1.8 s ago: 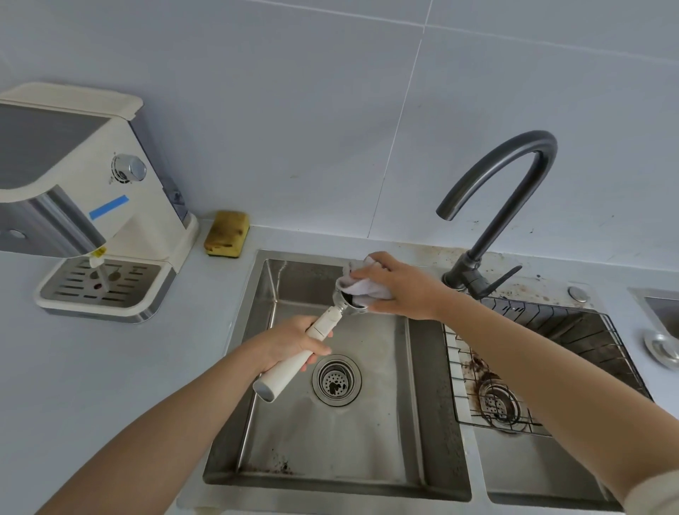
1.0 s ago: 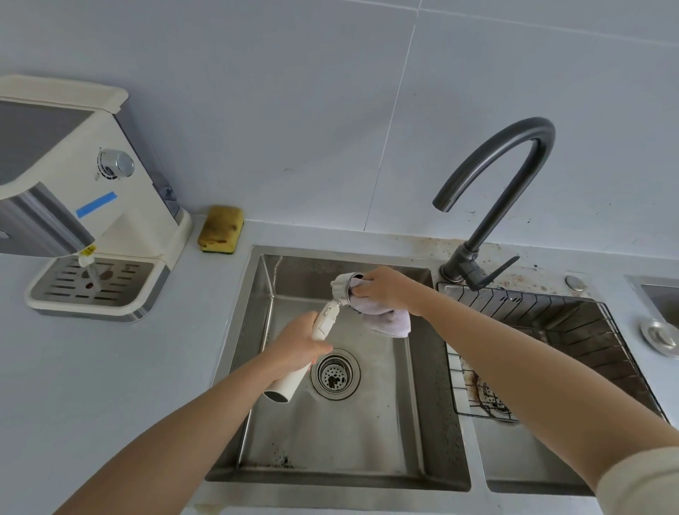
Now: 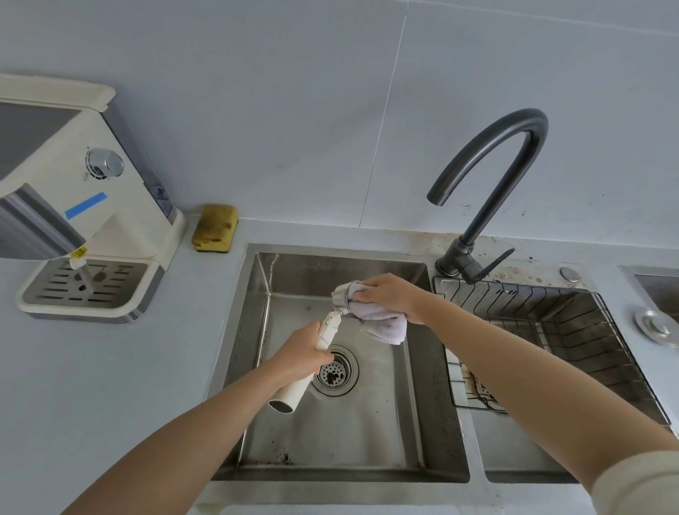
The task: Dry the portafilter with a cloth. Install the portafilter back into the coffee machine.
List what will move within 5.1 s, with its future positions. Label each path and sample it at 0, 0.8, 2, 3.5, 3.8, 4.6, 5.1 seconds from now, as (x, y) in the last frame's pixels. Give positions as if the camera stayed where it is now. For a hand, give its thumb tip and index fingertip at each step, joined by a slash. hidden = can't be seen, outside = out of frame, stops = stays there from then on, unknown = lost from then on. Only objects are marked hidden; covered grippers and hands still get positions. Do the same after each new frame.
portafilter with cream handle: (323, 339) (301, 315) (292, 301) (227, 370) (88, 407) outside outside
pale lilac cloth: (379, 315) (373, 265) (337, 232) (347, 233) stops
left hand: (329, 357)/(325, 342) (318, 328)/(316, 315) (307, 310)/(303, 300) (239, 398)/(245, 376) (81, 461)/(82, 431) outside outside
right hand: (353, 293)/(351, 298) (373, 270)/(358, 247) (345, 244)/(347, 223) (254, 349)/(260, 297) (122, 384)/(146, 331) outside outside

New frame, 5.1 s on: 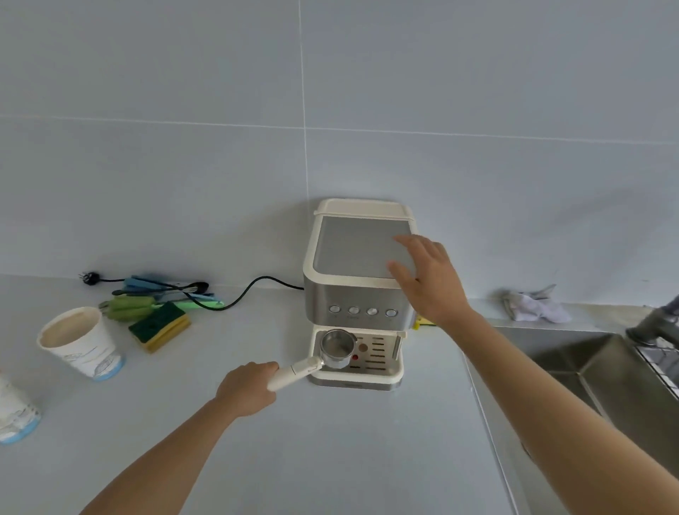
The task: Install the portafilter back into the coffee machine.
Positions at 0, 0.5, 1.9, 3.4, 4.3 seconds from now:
portafilter with cream handle: (301, 368) (311, 340) (322, 340) (346, 361) (344, 368)
left hand: (271, 389)/(270, 379) (284, 352)/(284, 345) (318, 352)/(307, 350) (357, 377)/(352, 361) (320, 380)/(299, 338)
right hand: (390, 259)/(393, 235) (384, 263)/(388, 261) (385, 261)/(393, 259) (384, 259)/(393, 260) (419, 372)/(444, 338)

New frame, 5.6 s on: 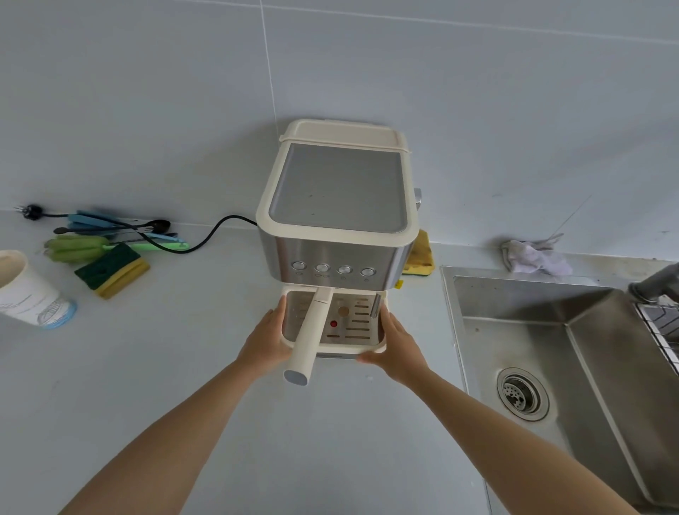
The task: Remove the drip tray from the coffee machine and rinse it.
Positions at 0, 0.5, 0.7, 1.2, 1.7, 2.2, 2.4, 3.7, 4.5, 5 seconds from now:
cream drip tray with red float: (334, 325) (360, 387) (380, 423) (418, 510) outside outside outside outside outside outside
slotted metal drip grate: (335, 320) (358, 378) (376, 411) (413, 491) (421, 507) (418, 499) (417, 495) (273, 485) (288, 484) (264, 470)
left hand: (304, 346)/(282, 291) (330, 422)/(305, 357) (347, 453)/(315, 370) outside/(346, 437) outside/(356, 459) outside/(409, 476) outside/(407, 481) outside/(255, 489) outside/(277, 443) outside/(337, 446)
right hand: (353, 353)/(372, 297) (383, 419)/(397, 354) (404, 459)/(422, 385) outside/(470, 463) outside/(482, 479) outside/(425, 486) outside/(425, 492) outside/(278, 487) outside/(303, 446) outside/(448, 447)

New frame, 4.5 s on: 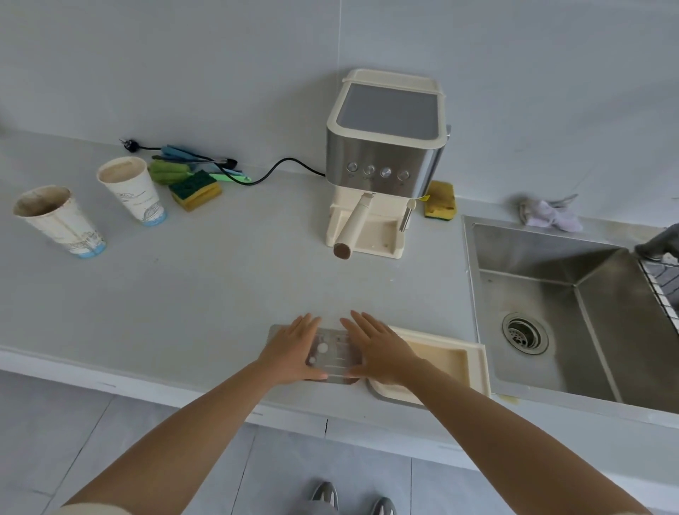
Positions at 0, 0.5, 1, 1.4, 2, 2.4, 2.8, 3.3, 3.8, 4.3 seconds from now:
cream drip tray with red float: (433, 367) (426, 370) (428, 371) (434, 359) (526, 308) (611, 290) (635, 293) (621, 294) stops
slotted metal drip grate: (323, 354) (304, 343) (304, 343) (304, 343) (304, 343) (304, 343) (304, 343) (304, 343) hidden hidden
left hand: (328, 373)/(319, 312) (389, 400)/(366, 317) (396, 404)/(387, 328) (399, 386)/(395, 311) (491, 333)/(489, 266) (570, 319)/(560, 254) (594, 325)/(572, 255) (584, 310)/(559, 253) (575, 291)/(551, 254) (583, 276)/(564, 251)
right hand: (342, 368)/(341, 312) (426, 400)/(453, 324) (439, 413)/(483, 345) (445, 404)/(475, 345) (534, 349)/(562, 297) (623, 329)/(634, 274) (654, 327)/(648, 275) (625, 329)/(622, 287) (643, 307)/(620, 291) (629, 304)/(603, 307)

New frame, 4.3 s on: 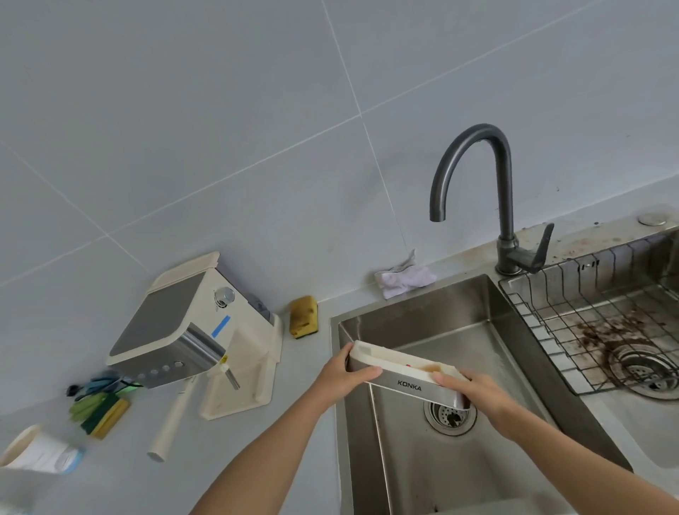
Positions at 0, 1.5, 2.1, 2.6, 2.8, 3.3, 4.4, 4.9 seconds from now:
cream drip tray with red float: (408, 374) (394, 353) (381, 331) (397, 325) (411, 314) (435, 302) (422, 301) (423, 301)
left hand: (379, 369)/(367, 344) (366, 334)/(357, 345) (340, 332)/(351, 332) (360, 328)/(363, 325) (373, 321)/(375, 316) (399, 312)/(397, 306) (386, 311)/(387, 304) (387, 311)/(388, 303)
right hand: (428, 381)/(431, 382) (420, 338)/(445, 373) (398, 354)/(413, 302) (419, 342)/(444, 298) (473, 282)/(495, 275) (544, 212)/(556, 244) (549, 230)/(544, 236) (552, 234)/(544, 237)

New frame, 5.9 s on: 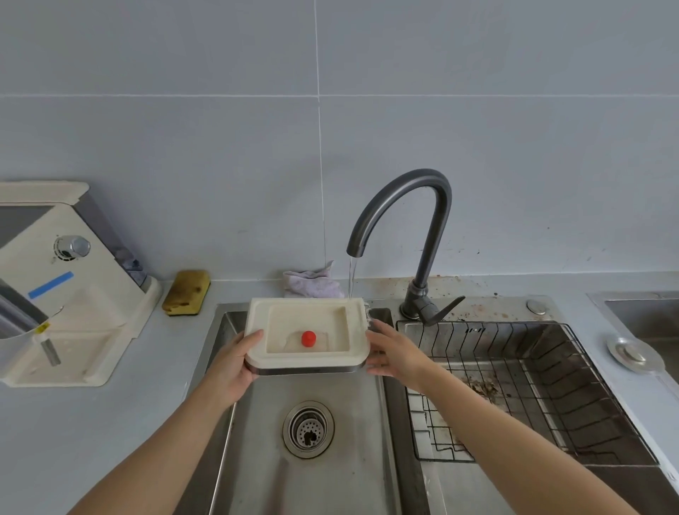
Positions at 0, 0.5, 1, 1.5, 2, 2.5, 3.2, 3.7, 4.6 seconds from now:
cream drip tray with red float: (308, 334) (300, 317) (324, 338) (348, 343) (376, 335) (396, 326) (387, 314) (365, 326) (323, 293)
left hand: (265, 332)/(270, 322) (251, 315)/(260, 309) (270, 332)/(284, 334) (296, 334)/(307, 338) (326, 326)/(337, 332) (348, 314)/(356, 321) (338, 299)/(347, 293) (319, 315)/(324, 311) (280, 278)/(274, 266)
right hand: (363, 334)/(366, 321) (355, 317)/(349, 302) (378, 341)/(374, 323) (401, 349)/(399, 330) (431, 341)/(430, 324) (451, 335)/(452, 314) (443, 330)/(445, 302) (419, 340)/(419, 314) (370, 316)/(371, 290)

